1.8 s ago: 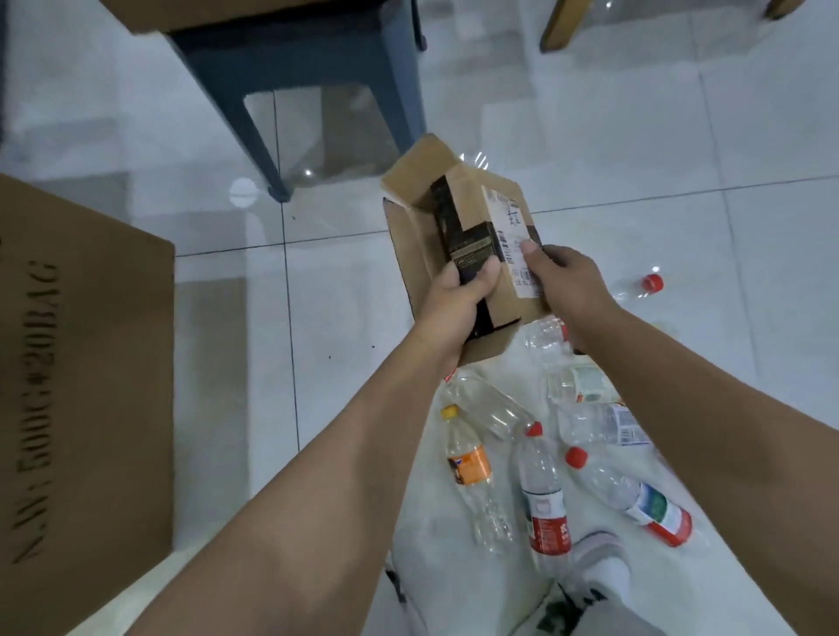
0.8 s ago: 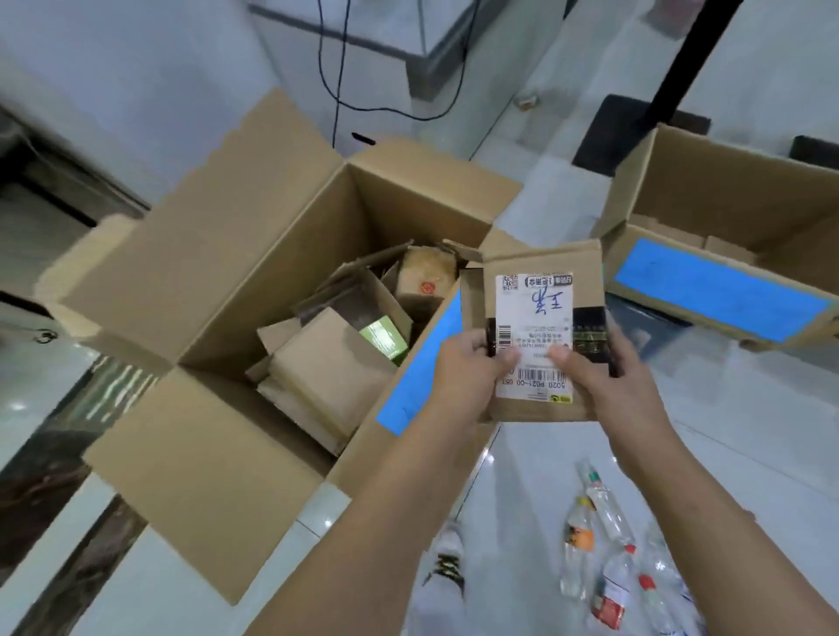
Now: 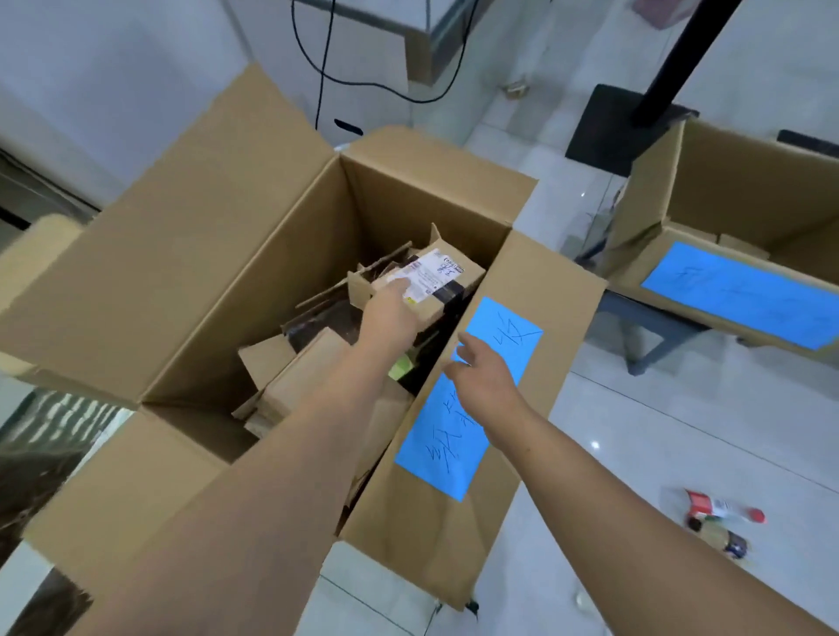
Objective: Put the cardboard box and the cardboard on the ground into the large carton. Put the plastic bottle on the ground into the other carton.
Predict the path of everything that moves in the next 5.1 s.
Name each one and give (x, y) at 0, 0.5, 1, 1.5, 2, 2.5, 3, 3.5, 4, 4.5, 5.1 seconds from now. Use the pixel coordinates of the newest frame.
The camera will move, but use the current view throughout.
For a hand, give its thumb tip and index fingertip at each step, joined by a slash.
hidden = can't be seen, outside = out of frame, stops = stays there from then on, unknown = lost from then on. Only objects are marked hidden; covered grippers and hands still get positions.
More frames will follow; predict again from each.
orange-label bottle with yellow cap: (593, 556) (593, 556) (593, 556) (593, 556) (593, 556) (616, 507) outside (834, 107) (688, 218) (665, 227) (696, 212)
clear bottle with green neck band and red label: (623, 516) (623, 516) (623, 516) (623, 516) (623, 516) (658, 494) outside outside (727, 254) (676, 257) (674, 236)
left hand: (404, 307)/(408, 285) (499, 331)/(501, 309) (791, 481)/(806, 461) (713, 553)/(718, 545) (606, 575)/(574, 555) (638, 533)/(615, 518) outside outside/(815, 123) (700, 234)/(669, 227) (676, 240)/(627, 224) outside
right hand: (451, 358)/(461, 327) (554, 349)/(552, 324) outside (800, 598)/(790, 582) (633, 539)/(633, 509) (652, 511)/(668, 502) outside outside (733, 241)/(749, 240) (698, 246)/(694, 243) outside

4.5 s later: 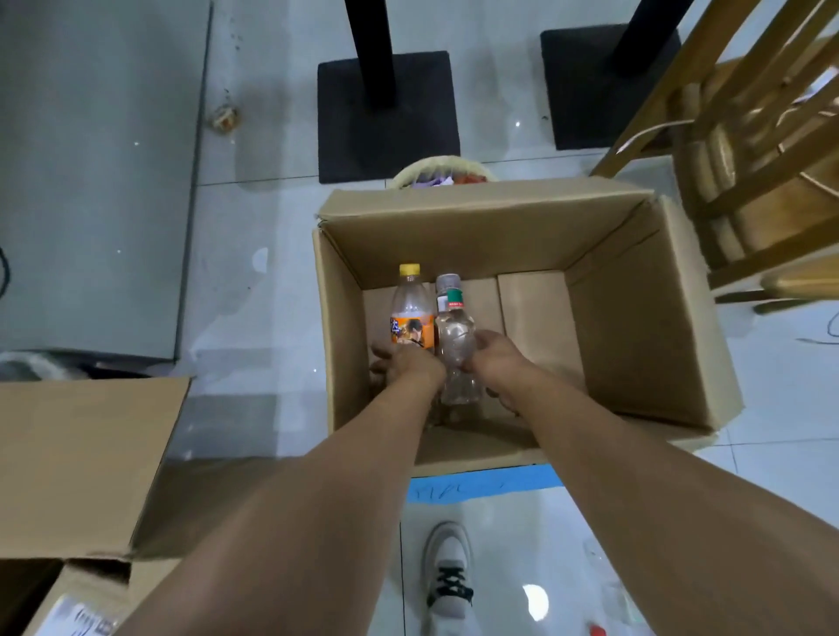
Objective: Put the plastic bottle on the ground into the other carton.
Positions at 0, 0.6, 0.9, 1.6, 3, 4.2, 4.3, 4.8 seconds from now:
clear bottle with green neck band and red label: (456, 344) (458, 324) stops
red-capped water bottle: outside outside outside outside outside (567, 395) (546, 378) (529, 358)
red-capped water bottle: outside outside outside outside outside (663, 401) (636, 380) (590, 346)
left hand: (433, 350)/(366, 349) (620, 404)/(595, 357) outside outside outside (581, 332)/(566, 353) (562, 323)/(554, 348) (511, 365)/(504, 351)
right hand: (458, 360)/(457, 343) (678, 395)/(665, 355) outside outside outside (619, 358)/(622, 357) (593, 337)/(609, 343) (551, 359)/(551, 341)

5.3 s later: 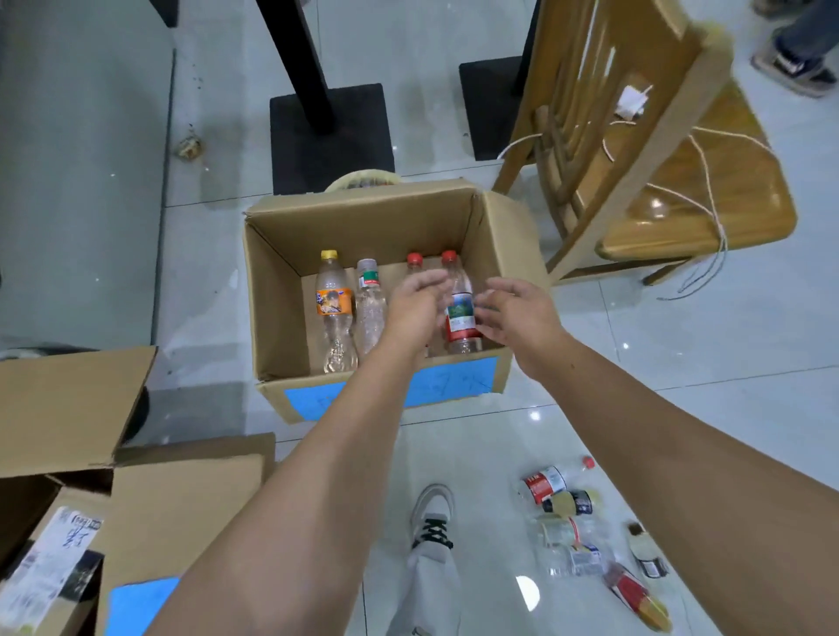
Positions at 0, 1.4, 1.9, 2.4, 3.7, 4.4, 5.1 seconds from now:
clear bottle with blue and white label: (577, 561) (577, 561) (582, 563) (643, 577) (371, 306) (386, 292) (386, 292)
bottle with red and gold label: (638, 598) (622, 585) (602, 585) (655, 575) (429, 264) stops
left hand: (442, 290)/(449, 277) (588, 586)/(584, 559) (587, 594)/(569, 556) (674, 635)/(642, 580) (357, 302)/(345, 294) (398, 335)/(415, 322) (691, 623)/(714, 610)
right hand: (486, 298)/(484, 286) (649, 626)/(658, 609) (603, 607)/(626, 600) (703, 615)/(703, 597) (446, 298)/(426, 320) (448, 334)/(437, 330) outside

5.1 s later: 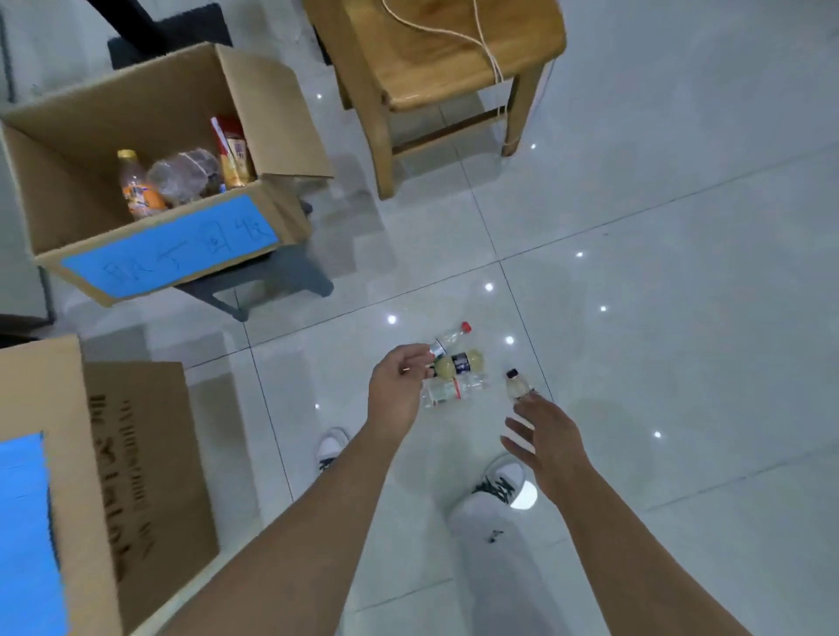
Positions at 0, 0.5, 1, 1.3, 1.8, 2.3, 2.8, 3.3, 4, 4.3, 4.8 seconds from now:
yellowish bottle with dark blue label: (458, 365) (458, 365) (473, 364) (469, 362) (287, 212) (134, 179) (159, 140) stops
clear bottle with pale red-striped label: (450, 389) (450, 389) (469, 389) (494, 383) (338, 199) (160, 164) (184, 143) (199, 157) stops
left hand: (420, 370)/(432, 354) (451, 366)/(456, 357) (463, 372)/(461, 359) (471, 373)/(459, 359) (262, 197)/(240, 182) (36, 138)/(35, 149) (70, 161)/(68, 159) (111, 166)/(113, 155) (462, 314)/(459, 295) (519, 368)/(513, 348) (448, 376)/(442, 359)
right hand: (519, 403)/(520, 396) (456, 391)/(474, 403) (453, 385)/(465, 394) (469, 386)/(497, 390) (284, 213)/(320, 188) (59, 146)/(104, 161) (110, 155)/(133, 162) (150, 159)/(162, 165) (531, 307)/(541, 297) (601, 383)/(607, 374) (533, 397)/(541, 378)

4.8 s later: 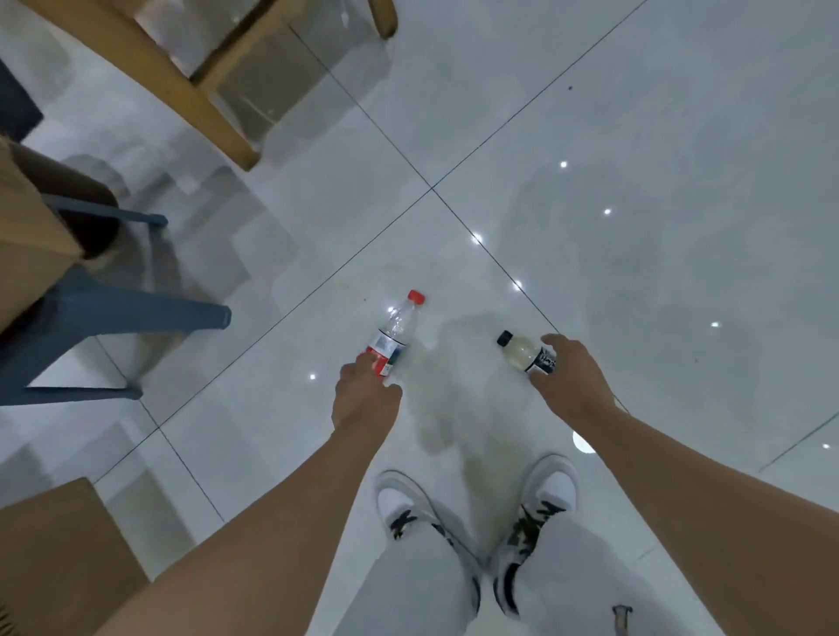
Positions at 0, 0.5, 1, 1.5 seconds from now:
red-capped water bottle: (392, 338) (417, 336) (260, 330) hidden
small bottle with black cap and black label: (528, 355) (507, 351) (322, 352) hidden
left hand: (394, 389)/(380, 365) (421, 361)/(401, 341) (276, 363)/(236, 326) unknown
right hand: (537, 375)/(542, 338) (501, 371)/(517, 343) (280, 347)/(302, 317) unknown

